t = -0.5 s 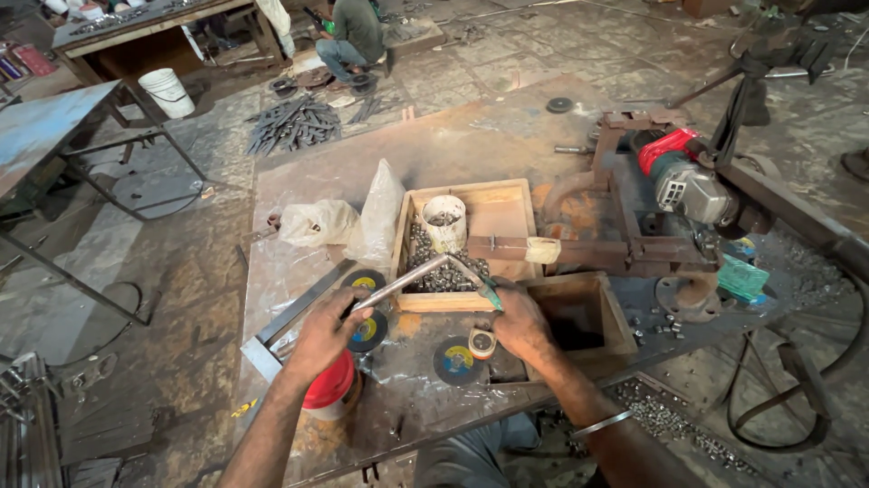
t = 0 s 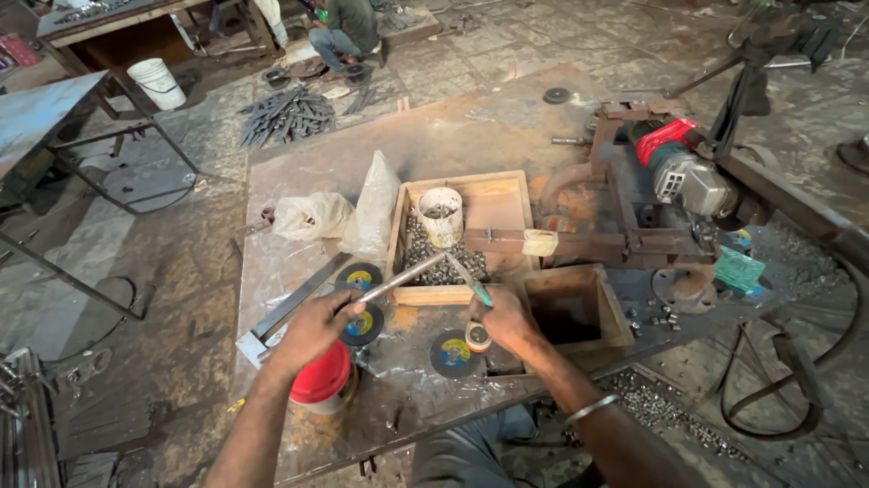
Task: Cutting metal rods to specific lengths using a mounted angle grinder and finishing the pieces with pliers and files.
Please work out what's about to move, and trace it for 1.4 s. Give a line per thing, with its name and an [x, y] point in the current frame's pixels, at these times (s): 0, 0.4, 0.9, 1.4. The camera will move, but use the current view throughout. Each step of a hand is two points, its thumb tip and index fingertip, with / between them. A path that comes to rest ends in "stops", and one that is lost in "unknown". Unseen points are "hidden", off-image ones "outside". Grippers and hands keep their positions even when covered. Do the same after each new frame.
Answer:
shiny metal rod: [401, 279] [367, 279] [381, 281] [488, 278]
green-handled pliers: [477, 287] [470, 295] [442, 337] [439, 358]
left hand: [363, 307]/[363, 300] [333, 309]/[332, 304] [349, 313]/[348, 310] [451, 299]/[446, 289]
right hand: [482, 309]/[477, 308] [465, 307]/[461, 307] [439, 356]/[444, 352] [475, 379]/[483, 347]

